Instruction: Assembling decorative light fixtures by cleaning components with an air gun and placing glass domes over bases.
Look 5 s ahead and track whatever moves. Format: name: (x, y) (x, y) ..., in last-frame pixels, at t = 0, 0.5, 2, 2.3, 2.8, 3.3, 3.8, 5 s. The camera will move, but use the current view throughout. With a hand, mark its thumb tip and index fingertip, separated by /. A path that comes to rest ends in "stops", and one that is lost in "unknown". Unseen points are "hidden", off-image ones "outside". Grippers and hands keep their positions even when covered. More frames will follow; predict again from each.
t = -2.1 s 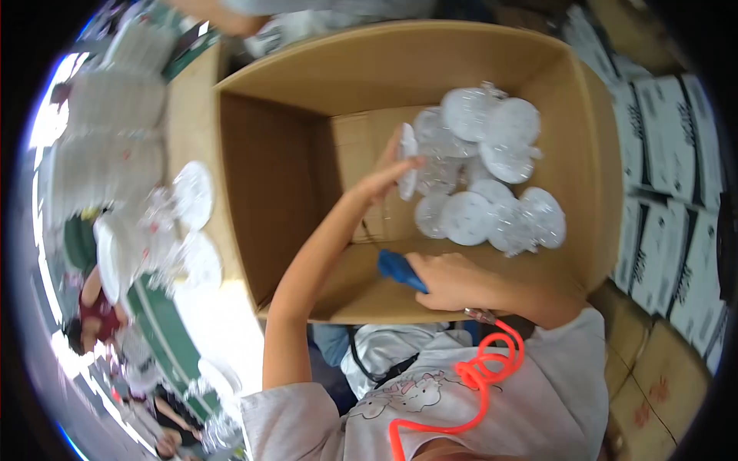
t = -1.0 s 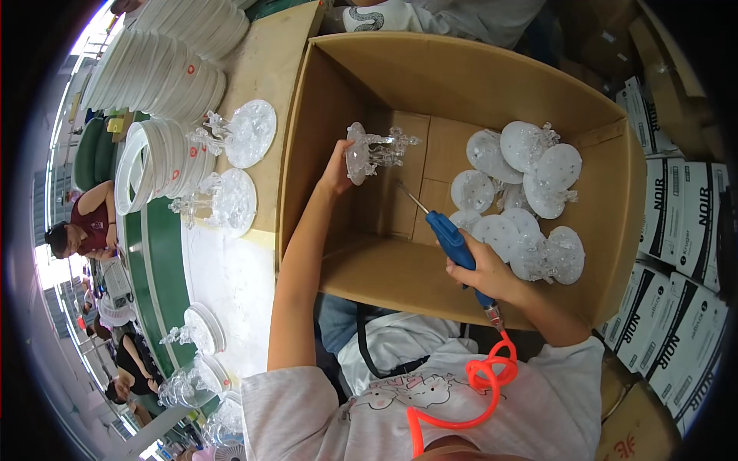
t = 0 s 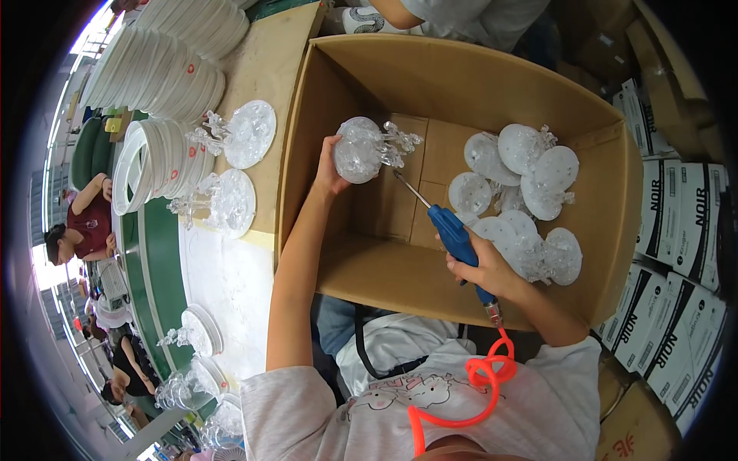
blue air blow gun: (454, 235) (453, 238) (543, 228) (492, 228) (450, 246) (439, 245) (388, 252) (421, 255)
clear figurine on round disc: (366, 149) (365, 150) (308, 148) (226, 284) (217, 275) (222, 283) stops
clear figurine on round disc: (562, 256) (562, 256) (562, 256) (562, 256) (562, 256) (562, 256) (557, 266) (361, 137)
left hand: (336, 133)/(364, 131) (337, 134)/(365, 132) (244, 169)/(287, 130) (194, 304)/(203, 278) (190, 304)/(199, 284) (165, 324)/(162, 284) (570, 255)/(567, 242) (332, 121)/(356, 121)
right hand: (450, 265)/(440, 236) (451, 264)/(441, 236) (516, 275)/(497, 221) (482, 269)/(462, 224) (451, 285)/(430, 250) (437, 278)/(430, 251) (395, 290)/(387, 283) (435, 284)/(425, 255)

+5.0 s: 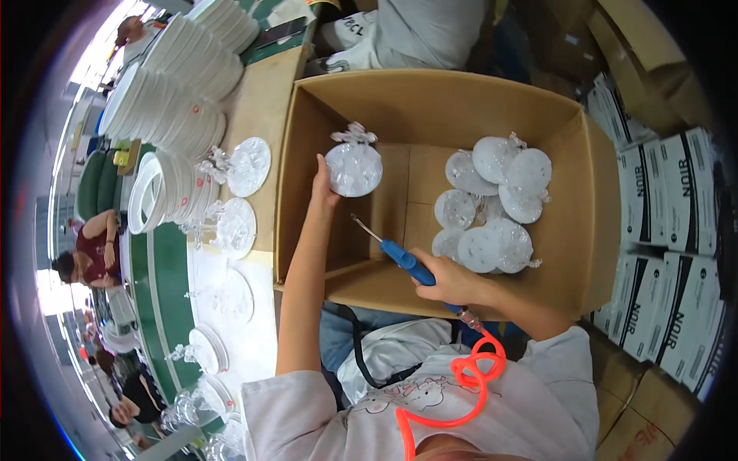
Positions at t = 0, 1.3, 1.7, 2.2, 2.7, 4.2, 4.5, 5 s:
blue air blow gun: (407, 262) (429, 243) (425, 249) (426, 246) (433, 235) (432, 239) (432, 244) (494, 213)
clear figurine on round disc: (354, 166) (361, 186) (363, 185) (367, 182) (369, 178) (373, 178) (370, 180) (341, 189)
left hand: (326, 152)/(349, 152) (338, 173)/(353, 170) (342, 171)/(358, 167) (342, 164)/(357, 174) (340, 162)/(357, 168) (344, 164)/(359, 167) (343, 167)/(358, 169) (283, 187)/(303, 180)
right hand: (423, 287)/(411, 263) (434, 267)/(434, 250) (433, 271)/(429, 250) (432, 269)/(420, 251) (436, 260)/(430, 241) (436, 265)/(429, 246) (437, 268)/(431, 249) (486, 252)/(463, 208)

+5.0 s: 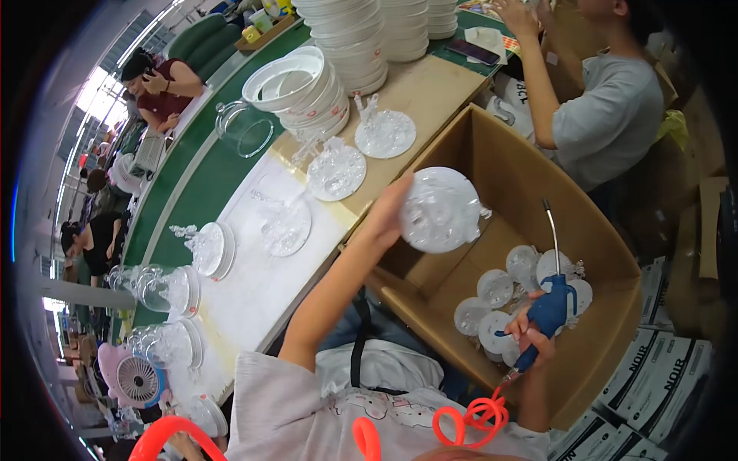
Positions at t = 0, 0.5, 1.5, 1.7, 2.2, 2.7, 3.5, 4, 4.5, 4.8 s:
blue air blow gun: (551, 309) (539, 306) (546, 305) (567, 306) (559, 312) (555, 306) (503, 301) (474, 304) (467, 304) (462, 308)
clear figurine on round disc: (439, 210) (207, 162) (267, 181) stops
clear figurine on round disc: (497, 331) (497, 331) (497, 331) (497, 331) (487, 340) (489, 338) (464, 211) (446, 217) (451, 224) (452, 226)
left hand: (405, 173)/(422, 180) (180, 176)/(194, 158) (207, 206)/(218, 203) (283, 212)/(288, 198) (504, 329)/(526, 306) (493, 343)/(508, 319) (458, 199)/(468, 201) (442, 202)/(445, 204) (447, 203)/(454, 219) (450, 204)/(455, 226)
right hand: (530, 334)/(530, 292) (520, 330)/(522, 291) (527, 327)/(528, 291) (540, 323)/(546, 288) (533, 326)/(543, 294) (532, 322)/(542, 291) (487, 324)/(489, 298) (466, 325)/(466, 306) (462, 325)/(464, 305) (458, 328)/(461, 310)

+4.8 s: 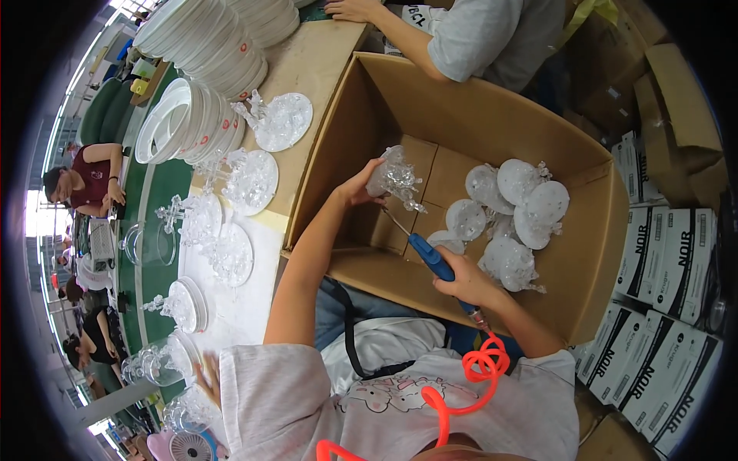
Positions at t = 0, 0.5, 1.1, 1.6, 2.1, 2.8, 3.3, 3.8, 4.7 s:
blue air blow gun: (432, 258) (462, 240) (471, 229) (469, 231) (461, 240) (463, 236) hidden hidden hidden
clear figurine on round disc: (394, 177) (385, 167) (392, 171) (386, 172) (381, 154) (385, 141) (211, 322) (214, 393) (206, 401)
white plastic base ring: (164, 121) (164, 121) (164, 121) (164, 121) (164, 121) (164, 121) (164, 121) (164, 121) outside
left hand: (382, 157)/(398, 176) (369, 150)/(391, 163) (374, 151)/(397, 163) (371, 150)/(394, 163) (360, 137)/(391, 147) (360, 125)/(393, 132) (204, 332)/(216, 284) (227, 410)/(222, 370) (227, 408)/(219, 371)
right hand: (436, 281)/(432, 261) (460, 262)/(454, 242) (470, 254)/(463, 228) (467, 257)/(460, 231) (462, 267)/(460, 249) (455, 255)/(454, 244) (414, 192)/(409, 205) (195, 119)/(197, 97) unknown

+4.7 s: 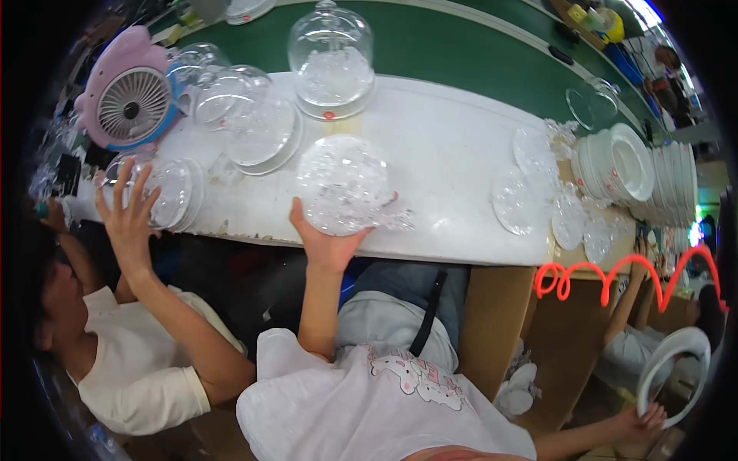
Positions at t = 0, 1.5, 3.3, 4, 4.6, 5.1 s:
clear figurine on round disc: (345, 186) (453, 215) (474, 207) (469, 201) stops
white plastic base ring: (673, 377) (400, 198) (457, 225) (444, 205) (456, 217) (461, 220)
left hand: (291, 194)/(338, 158) (392, 219)/(429, 189) (462, 276)/(430, 220) (469, 264)/(443, 224) (436, 262)/(444, 180) (440, 266)/(449, 190)
right hand: (659, 421)/(660, 411) (499, 263)/(502, 226) (498, 248)/(514, 239) (535, 244)/(542, 235) (525, 236)/(528, 227) (530, 235)/(531, 227)

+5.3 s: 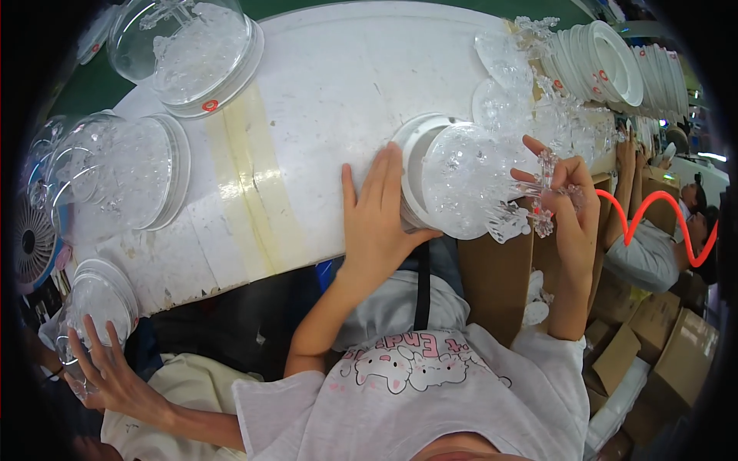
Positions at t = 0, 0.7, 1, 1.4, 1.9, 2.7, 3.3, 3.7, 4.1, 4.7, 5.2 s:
clear figurine on round disc: (503, 107) (503, 107) (503, 107) (503, 107) (503, 107) (503, 107) (503, 107) (503, 107) (503, 107) (511, 127) (514, 146)
clear figurine on round disc: (473, 182) (453, 167) (455, 166) (450, 164) (445, 164) (267, 165) stops
white plastic base ring: (432, 175) (431, 167) (431, 166) (430, 164) (441, 166) (272, 166) stops
white plastic base ring: (617, 63) (617, 63) (617, 63) (617, 63) (617, 63) (612, 63) (662, 301) (462, 213) (417, 155) stops
right hand: (548, 194)/(551, 186) (530, 164)/(529, 159) (528, 159)/(525, 154) (518, 156)/(518, 150) (507, 161)/(494, 104) (600, 87)/(602, 77) (642, 356)/(650, 346) (463, 276)/(465, 245) (474, 230)/(470, 215) (552, 112)/(551, 107) (557, 115)/(550, 110)

